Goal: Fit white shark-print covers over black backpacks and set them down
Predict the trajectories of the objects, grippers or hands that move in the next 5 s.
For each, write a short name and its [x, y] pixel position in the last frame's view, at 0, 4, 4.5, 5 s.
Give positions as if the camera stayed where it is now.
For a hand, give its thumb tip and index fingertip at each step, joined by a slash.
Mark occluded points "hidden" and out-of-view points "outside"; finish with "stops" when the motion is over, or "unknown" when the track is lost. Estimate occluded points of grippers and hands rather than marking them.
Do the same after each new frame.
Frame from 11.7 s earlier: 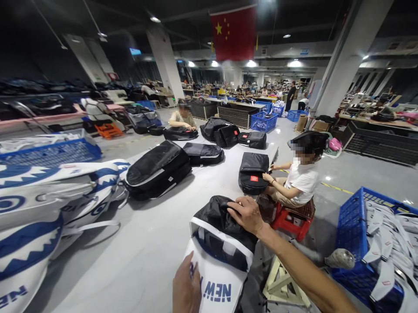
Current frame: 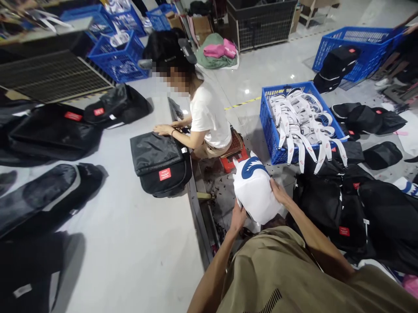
black backpack with white trim and shark-print flap: [27, 274] outside outside outside
left hand: [246, 204]/[243, 193] outside [135, 267]/[137, 265] [166, 242]/[171, 249]

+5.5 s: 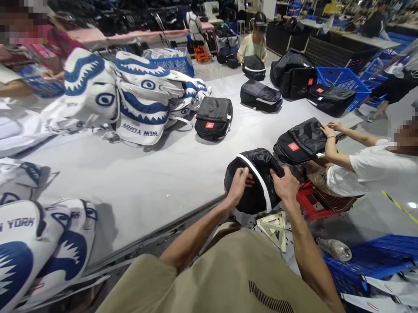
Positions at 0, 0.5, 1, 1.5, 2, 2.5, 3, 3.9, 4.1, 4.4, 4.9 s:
black backpack with white trim and shark-print flap: [255, 180] [236, 167] [235, 167] [234, 167] [234, 167] [231, 165] [232, 166] [229, 171] [220, 175] [217, 171] [248, 194]
left hand: [249, 165]/[248, 172] [231, 171]/[236, 176] [226, 166]/[222, 158] [223, 154]/[225, 150] [219, 157]/[220, 155] [223, 154]/[225, 165] [223, 158]/[222, 167] [218, 199]/[213, 211] [211, 203]/[211, 203] [217, 190]/[224, 180] [234, 213]/[238, 213]
right hand: [273, 169]/[278, 170] [243, 144]/[248, 150] [239, 142]/[244, 147] [241, 144]/[246, 149] [241, 144]/[248, 148] [236, 140]/[244, 144] [238, 141]/[246, 144] [241, 145]/[250, 146] [223, 147]/[231, 144] [206, 163]/[209, 145] [258, 196]/[263, 190]

